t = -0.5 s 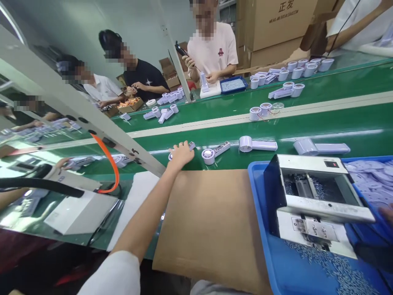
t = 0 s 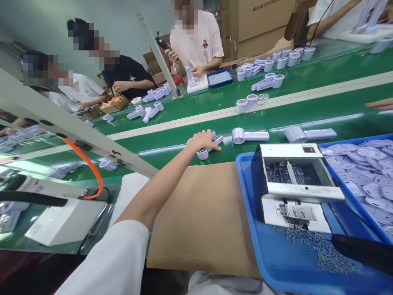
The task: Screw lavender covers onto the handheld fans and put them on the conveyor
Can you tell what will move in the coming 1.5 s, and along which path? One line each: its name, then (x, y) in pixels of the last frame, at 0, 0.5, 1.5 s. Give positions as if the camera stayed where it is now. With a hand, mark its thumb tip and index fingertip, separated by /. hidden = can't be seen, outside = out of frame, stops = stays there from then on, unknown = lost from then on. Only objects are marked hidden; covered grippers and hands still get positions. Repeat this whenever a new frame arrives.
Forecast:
lavender handheld fan: (200, 140) (220, 181) (236, 210)
lavender handheld fan: (209, 147) (220, 200) (239, 232)
lavender plastic fan cover: hidden outside (265, 225)
left hand: (217, 140)/(212, 136) (227, 204)/(222, 172) (250, 242)/(232, 218)

